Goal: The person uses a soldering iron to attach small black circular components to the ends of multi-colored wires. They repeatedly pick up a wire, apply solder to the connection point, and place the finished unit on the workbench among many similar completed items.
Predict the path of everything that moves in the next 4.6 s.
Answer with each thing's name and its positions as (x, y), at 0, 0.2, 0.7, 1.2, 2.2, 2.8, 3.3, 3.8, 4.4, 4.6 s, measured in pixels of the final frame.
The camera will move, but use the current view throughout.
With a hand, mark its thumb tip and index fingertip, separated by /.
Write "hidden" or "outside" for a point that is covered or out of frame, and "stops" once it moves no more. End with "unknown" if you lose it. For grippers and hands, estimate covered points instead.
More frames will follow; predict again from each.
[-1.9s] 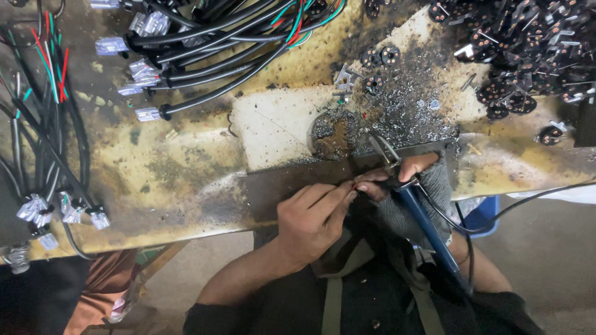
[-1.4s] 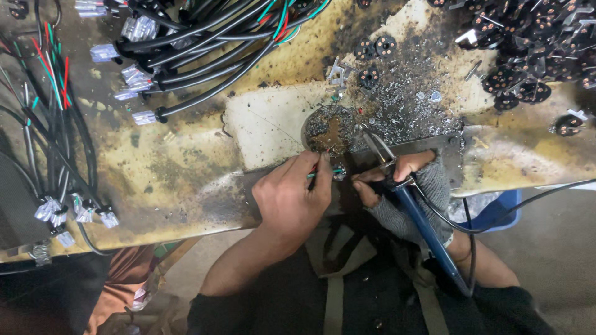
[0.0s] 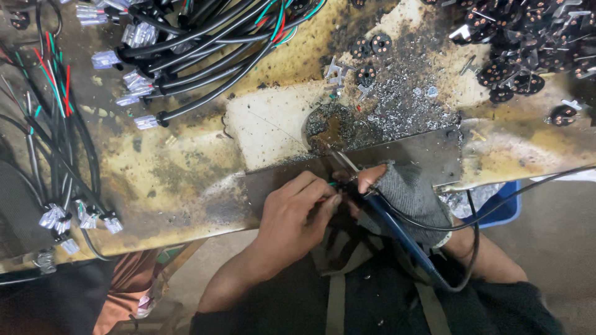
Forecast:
blue-handled soldering iron: (391, 219) (391, 219) (435, 237) (441, 251) (440, 260) (444, 254) (428, 247) (490, 109) (436, 203) (431, 208)
black cable with colored leads and clear plug: (320, 191) (322, 192) (329, 193) (332, 194) (332, 196) (333, 195) (333, 195) (338, 187) stops
left hand: (336, 200)/(330, 198) (331, 193)/(329, 185) (343, 190)/(333, 189) (346, 189)/(337, 189) (346, 195)/(338, 193) (345, 192)/(337, 190) (344, 194)/(338, 190) (348, 184)/(341, 181) stops
right hand: (367, 201)/(362, 198) (371, 186)/(363, 195) (389, 206)/(393, 197) (397, 207)/(401, 210) (399, 217)/(401, 217) (404, 213)/(407, 220) (393, 201)/(406, 193) (485, 76)/(493, 58) (424, 165)/(410, 150) (429, 172)/(404, 148)

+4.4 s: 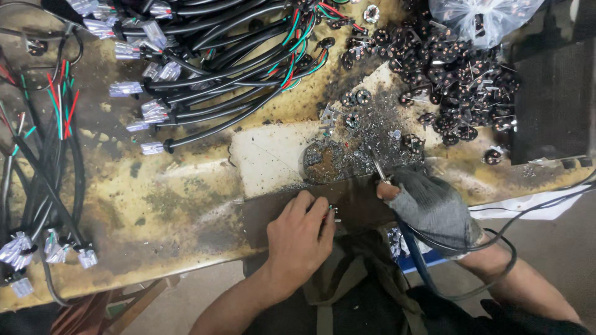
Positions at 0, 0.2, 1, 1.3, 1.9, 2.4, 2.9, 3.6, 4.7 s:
blue-handled soldering iron: (406, 231) (403, 235) (398, 236) (393, 234) (388, 229) (377, 228) (382, 234) (389, 240) (400, 242)
black cable with colored leads and clear plug: (322, 218) (324, 220) (330, 219) (329, 218) (268, 204) (222, 33) stops
black cable with colored leads and clear plug: hidden hidden hidden hidden hidden (50, 174) (175, 190) (306, 223) (305, 230)
small black round component with metal pins: (332, 211) (334, 213) (341, 210) (339, 208) (310, 194) hidden hidden hidden hidden
small black round component with metal pins: hidden hidden (357, 195) (358, 195) (362, 193) (345, 196) (341, 198) stops
left hand: (332, 214)/(324, 214) (334, 217)/(326, 214) (339, 219)/(332, 219) (337, 215)/(329, 214) (267, 206)/(271, 194) (67, 180)/(37, 182) (186, 209)/(169, 191) (322, 218)/(321, 209) (331, 218)/(327, 215)
right hand: (393, 198)/(382, 185) (398, 205)/(378, 183) (354, 216)/(379, 197) (350, 214)/(374, 197) (342, 207)/(368, 193) (350, 205)/(356, 192) (337, 210)/(353, 212) (343, 214)/(357, 206) (345, 221)/(349, 219)

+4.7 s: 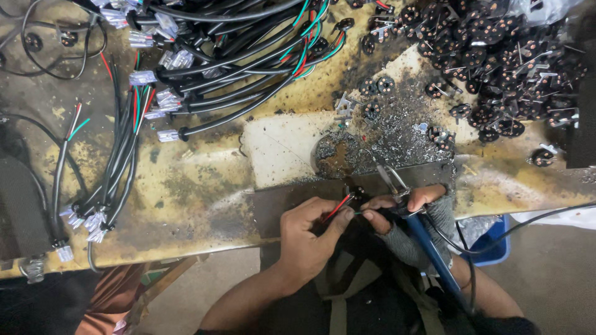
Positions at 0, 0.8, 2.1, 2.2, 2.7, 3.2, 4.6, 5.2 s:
blue-handled soldering iron: (426, 242) (397, 245) (426, 275) (426, 277) (446, 275) (449, 284) (421, 253) (433, 244)
black cable with colored leads and clear plug: (322, 221) (317, 188) (337, 221) (337, 222) (338, 219) (340, 219) (344, 225) (347, 222)
left hand: (348, 212)/(345, 209) (333, 179)/(322, 182) (355, 218)/(350, 215) (353, 216)/(346, 210) (355, 215)/(348, 211) (356, 215)/(348, 208) (356, 224)/(348, 210) (357, 212)/(353, 205)
right hand: (366, 215)/(371, 213) (389, 208)/(377, 225) (396, 238)/(404, 236) (388, 239)/(390, 252) (401, 238)/(410, 248) (395, 233)/(403, 242) (396, 226)/(391, 219) (373, 216)/(399, 203)

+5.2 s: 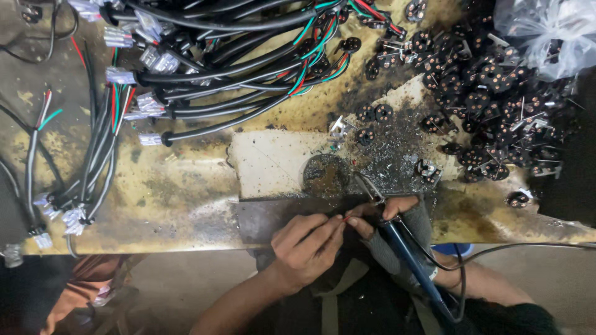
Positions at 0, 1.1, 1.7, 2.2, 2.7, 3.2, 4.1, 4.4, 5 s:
blue-handled soldering iron: (408, 256) (398, 250) (374, 251) (379, 247) (389, 287) (402, 267) (415, 284) (422, 264) (440, 256)
black cable with colored leads and clear plug: (331, 227) (314, 205) (321, 222) (315, 217) (314, 223) (319, 223) stops
left hand: (341, 222)/(338, 217) (328, 195)/(319, 201) (333, 216)/(334, 208) (329, 216)/(323, 211) (336, 218)/(324, 218) stops
right hand: (356, 220)/(383, 212) (355, 219)/(384, 212) (344, 224)/(361, 209) (363, 201)/(349, 207) (358, 242)/(366, 245) (373, 227)/(370, 232) (372, 247)/(380, 243) (380, 217)/(381, 222) (388, 210)/(398, 197)

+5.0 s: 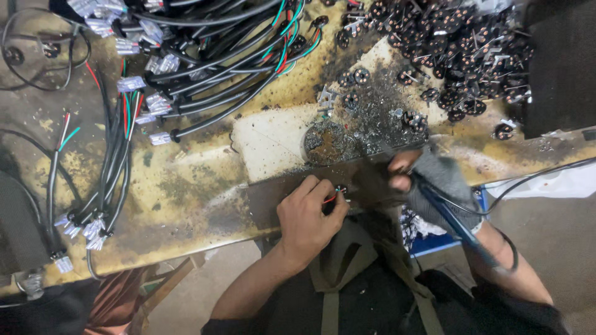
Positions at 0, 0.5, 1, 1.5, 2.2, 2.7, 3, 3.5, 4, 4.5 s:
blue-handled soldering iron: (445, 210) (421, 204) (422, 196) (397, 234) (419, 208) (395, 213) (399, 211) (414, 189) (401, 201) (393, 209)
black cable with colored leads and clear plug: (326, 204) (328, 201) (328, 196) (316, 203) (311, 197) (311, 196) (312, 196) (312, 197) (310, 199) (325, 199)
small black round component with metal pins: (341, 191) (343, 189) (343, 186) (328, 187) (324, 183) (324, 182) (325, 181) (324, 183) (323, 185) (337, 186)
left hand: (342, 195)/(330, 198) (344, 194)/(333, 196) (343, 191)/(332, 193) (329, 194)/(319, 195) (325, 186)/(315, 190) (326, 185)/(313, 189) (327, 185)/(315, 189) (325, 186)/(314, 190) (324, 187)/(313, 192) (338, 191)/(328, 191)
right hand: (386, 180)/(393, 166) (391, 166)/(408, 154) (404, 159)/(394, 146) (387, 196)/(373, 173) (400, 173)/(393, 157) (391, 188)/(377, 167) (391, 179)/(375, 156) (400, 155)/(394, 146) (360, 161)/(382, 150) (348, 187)/(372, 171)

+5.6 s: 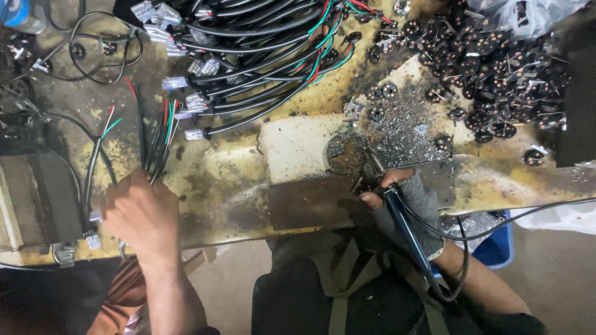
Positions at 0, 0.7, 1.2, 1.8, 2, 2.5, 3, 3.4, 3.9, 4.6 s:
blue-handled soldering iron: (404, 223) (430, 222) (430, 212) (418, 228) (422, 229) (414, 232) (407, 235) (405, 237) (416, 280) (445, 259)
black cable with colored leads and clear plug: (152, 172) (346, 225) (339, 211) (321, 215) (322, 213) (329, 206) (330, 191) (330, 211) (337, 212) (340, 209)
small black round component with metal pins: (361, 184) (362, 187) (362, 187) (362, 187) (362, 187) (362, 187) (362, 187) (367, 196) (361, 196) (361, 196)
left hand: (144, 189)/(143, 189) (358, 231)/(352, 218) (357, 203)/(354, 198) (348, 204)/(346, 203) (346, 204)/(342, 201) (349, 196)/(341, 192) (342, 179)/(334, 178) (353, 200)/(345, 199) (357, 204)/(350, 200) (360, 200)/(352, 197)
right hand: (368, 197)/(387, 188) (380, 201)/(404, 188) (374, 200)/(402, 178) (364, 208)/(388, 188) (368, 204)/(396, 189) (365, 203)/(394, 188) (368, 215)/(393, 196) (367, 215)/(390, 194) (398, 233)/(401, 226) (403, 220)/(400, 226)

